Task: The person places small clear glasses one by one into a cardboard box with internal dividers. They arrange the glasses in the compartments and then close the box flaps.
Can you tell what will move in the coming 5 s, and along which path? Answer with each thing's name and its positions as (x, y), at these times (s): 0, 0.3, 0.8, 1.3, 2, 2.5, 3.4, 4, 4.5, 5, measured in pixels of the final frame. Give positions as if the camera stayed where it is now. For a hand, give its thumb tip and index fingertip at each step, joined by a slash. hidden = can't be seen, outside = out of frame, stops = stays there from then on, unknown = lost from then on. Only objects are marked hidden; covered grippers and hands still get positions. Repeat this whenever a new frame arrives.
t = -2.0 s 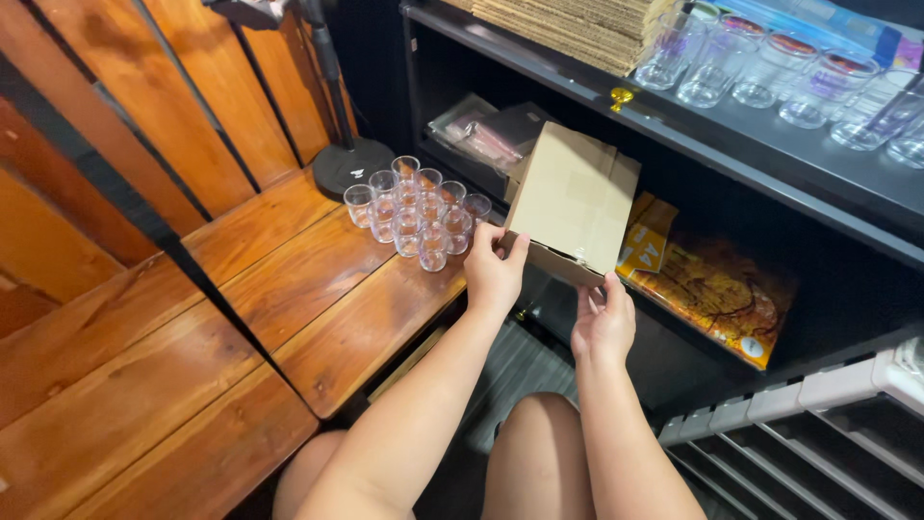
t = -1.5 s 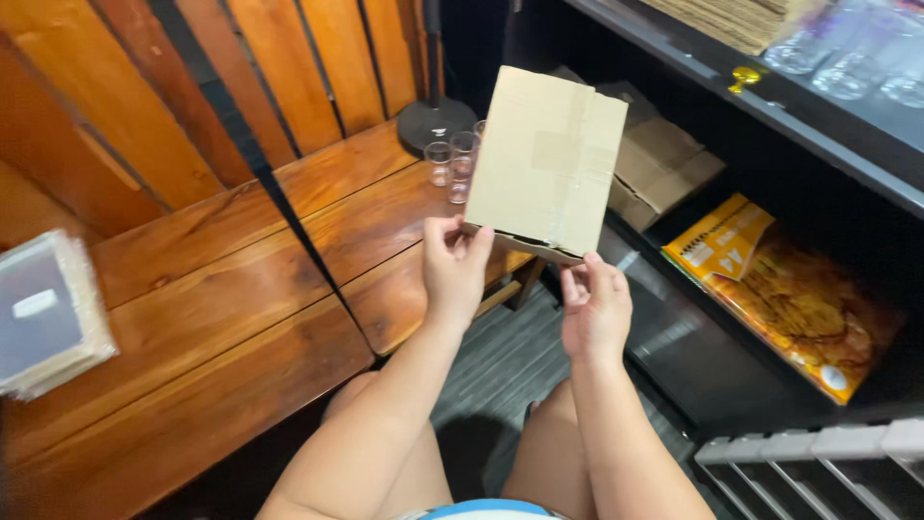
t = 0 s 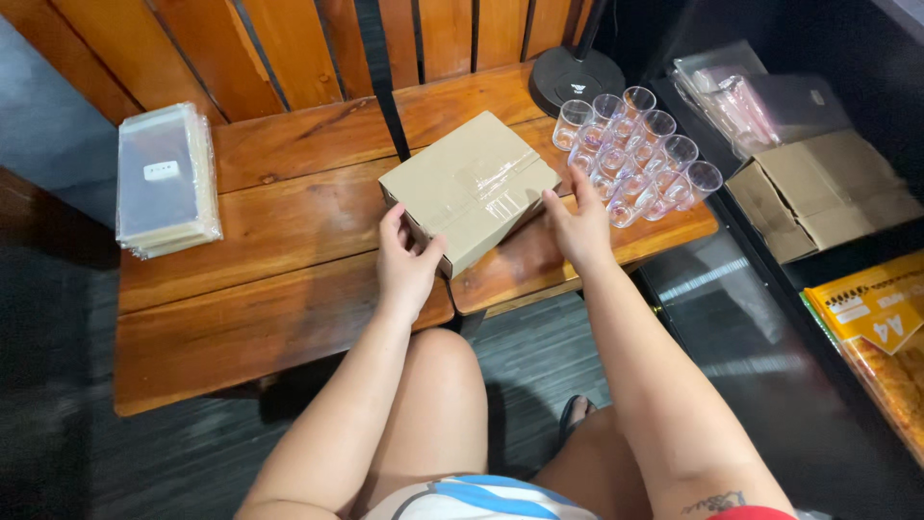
cardboard box with dividers: (471, 191) (483, 182) (486, 185) (481, 175) (473, 184) (472, 183) (477, 175) (481, 181) (481, 188) (479, 190)
left hand: (446, 238)/(401, 206) (437, 218)/(404, 174) (429, 189)/(410, 187) (431, 105)/(430, 93) (410, 90)/(404, 113) (391, 136)/(384, 129) (462, 248)/(454, 180) (413, 187)/(453, 176) (459, 224)/(455, 180) (462, 221)/(455, 179)
right hand: (547, 192)/(573, 162) (543, 207)/(573, 180) (569, 215)/(570, 198) (563, 200)/(562, 192) (563, 202)/(563, 188) (563, 204)/(562, 190) (509, 228)/(485, 187) (510, 241)/(504, 205) (520, 254)/(518, 233) (533, 304)/(517, 279)

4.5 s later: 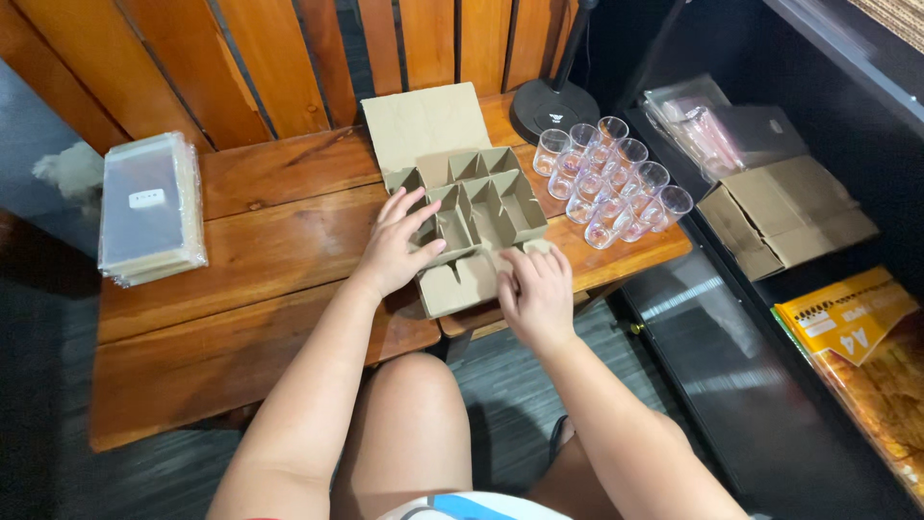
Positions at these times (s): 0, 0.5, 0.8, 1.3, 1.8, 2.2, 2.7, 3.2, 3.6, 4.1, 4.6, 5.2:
small clear glass: (605, 225) (605, 225) (605, 225) (605, 225) (605, 225) (605, 225) (606, 218) (603, 220) (605, 215) (544, 184) (532, 200) (523, 212)
left hand: (443, 247)/(439, 205) (447, 244)/(439, 204) (447, 245)/(438, 206) (448, 245)/(439, 205) (507, 262)/(507, 244) (597, 246)/(592, 223) (609, 236)/(604, 216) (602, 235)/(592, 208) (605, 246)/(592, 201) (537, 226)/(527, 174) (528, 241)/(515, 193) (529, 247)/(507, 208)
right hand: (504, 275)/(501, 255) (517, 323)/(501, 299) (524, 371)/(510, 351) (526, 389)/(506, 342) (556, 356)/(532, 332) (639, 249)/(657, 233) (603, 231)/(632, 223) (600, 231)/(630, 222) (598, 229)/(629, 214) (548, 205)/(571, 181) (537, 220)/(555, 194) (533, 234)/(547, 207)

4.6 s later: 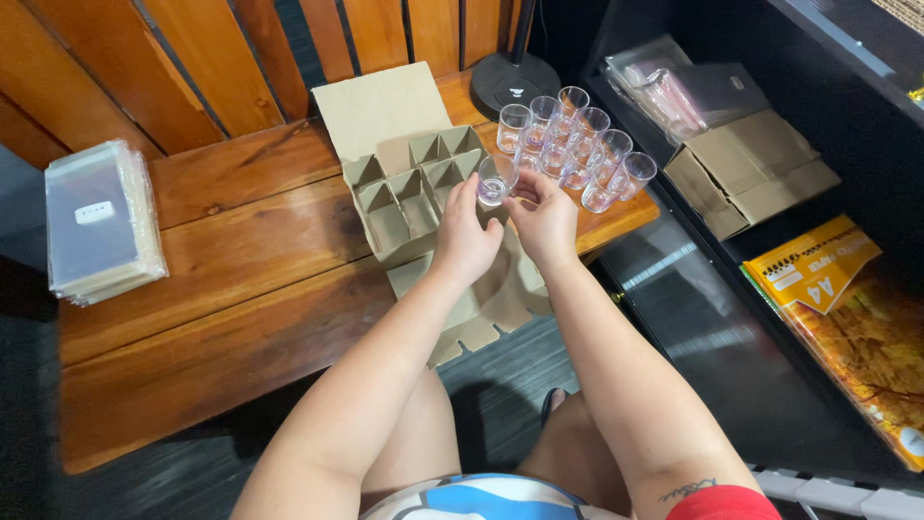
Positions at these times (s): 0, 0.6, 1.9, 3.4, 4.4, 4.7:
small clear glass: (495, 181) (489, 194) stops
small clear glass: (602, 188) (602, 188) (602, 188) (601, 201) (527, 211) (496, 200)
left hand: (493, 223)/(476, 176) (495, 229)/(470, 192) (513, 228)/(498, 179) (601, 218)/(590, 188) (524, 241)/(505, 204) (467, 226)/(464, 192)
right hand: (500, 201)/(516, 172) (499, 215)/(511, 187) (516, 214)/(531, 188) (587, 218)/(614, 201) (517, 239)/(546, 199) (493, 229)/(520, 191)

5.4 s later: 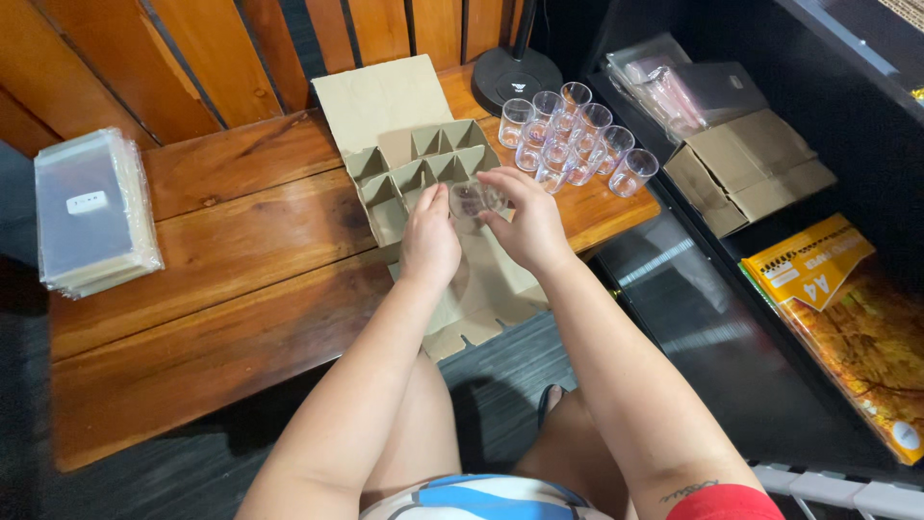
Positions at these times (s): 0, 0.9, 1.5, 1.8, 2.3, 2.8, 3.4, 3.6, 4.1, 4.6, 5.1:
small clear glass: (474, 202) (456, 215) (459, 210) stops
small clear glass: (553, 168) (553, 168) (553, 168) (553, 168) (553, 168) (553, 168) (555, 157) (555, 159) (557, 163) (586, 153) (472, 168)
left hand: (450, 219)/(445, 186) (449, 222)/(448, 201) (446, 207)/(449, 192) (430, 125)/(431, 106) (431, 146)/(431, 130) (456, 137)/(467, 120) (560, 169)/(557, 150) (561, 177)/(552, 155) (560, 184)/(541, 159) (578, 194)/(561, 153) (453, 217)/(449, 162)
right hand: (485, 214)/(480, 174) (471, 217)/(447, 187) (467, 218)/(453, 185) (484, 224)/(462, 189) (480, 236)/(459, 199) (492, 222)/(486, 188) (572, 182)/(594, 163) (560, 185)/(582, 164) (555, 183)/(577, 167) (576, 179)/(605, 157) (470, 193)/(495, 160)

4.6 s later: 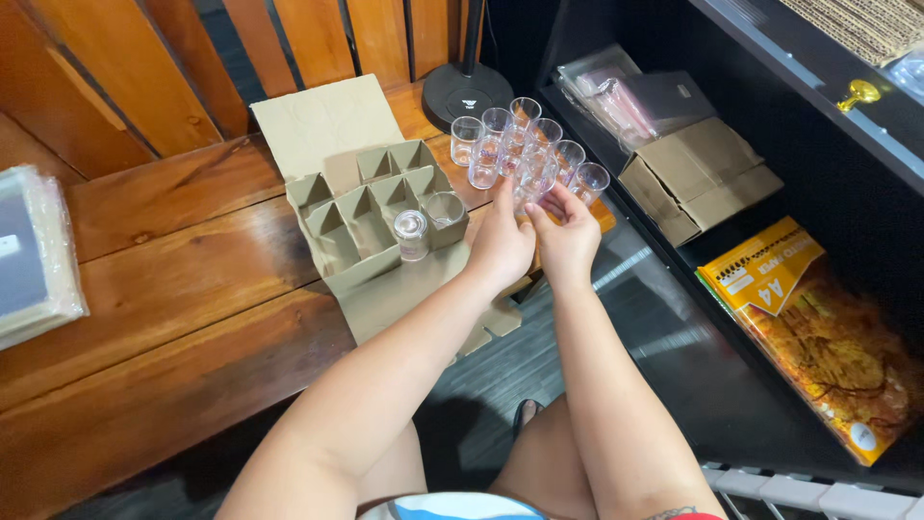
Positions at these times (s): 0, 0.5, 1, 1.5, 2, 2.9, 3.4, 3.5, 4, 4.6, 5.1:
small clear glass: (533, 178) (409, 203) (363, 231) (364, 238) (364, 248) stops
left hand: (525, 222)/(506, 180) (390, 256)/(381, 200) (350, 280)/(331, 226) (363, 278)/(338, 233) (368, 279)/(339, 245) (477, 272)/(478, 249) (570, 249)/(572, 235) (569, 237)/(566, 219) (579, 228)/(564, 188) (569, 233)/(565, 187) (574, 241)/(566, 197)
right hand: (524, 205)/(552, 181) (409, 229)/(434, 193) (374, 257)/(386, 222) (377, 264)/(389, 233) (375, 267)/(383, 236) (481, 247)/(487, 229) (590, 236)/(593, 224) (593, 230)/(600, 218) (573, 211)/(605, 193) (568, 208)/(593, 190) (569, 219)/(597, 199)

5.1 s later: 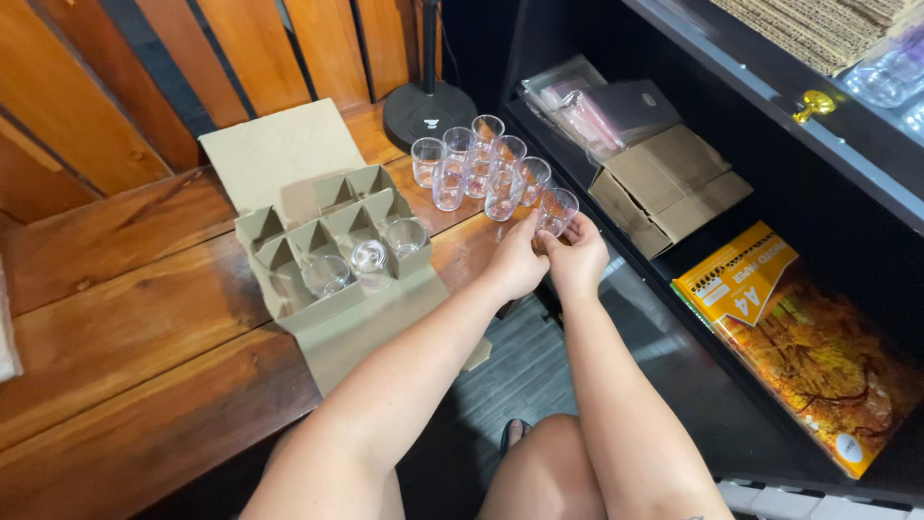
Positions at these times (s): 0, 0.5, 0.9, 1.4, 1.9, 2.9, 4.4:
small clear glass: (554, 215) (495, 216) (371, 254) (303, 286) (277, 295) (276, 303) hidden
left hand: (545, 256)/(535, 211) (486, 271)/(470, 215) (362, 312)/(343, 264) (279, 316)/(271, 294) (263, 309)/(259, 292) (257, 308)/(257, 298) (231, 279)/(214, 241)
right hand: (539, 233)/(566, 211) (480, 246)/(513, 210) (360, 293)/(394, 247) (312, 312)/(307, 265) (302, 302)/(257, 289) (306, 309)/(239, 291) (383, 221)/(366, 207)

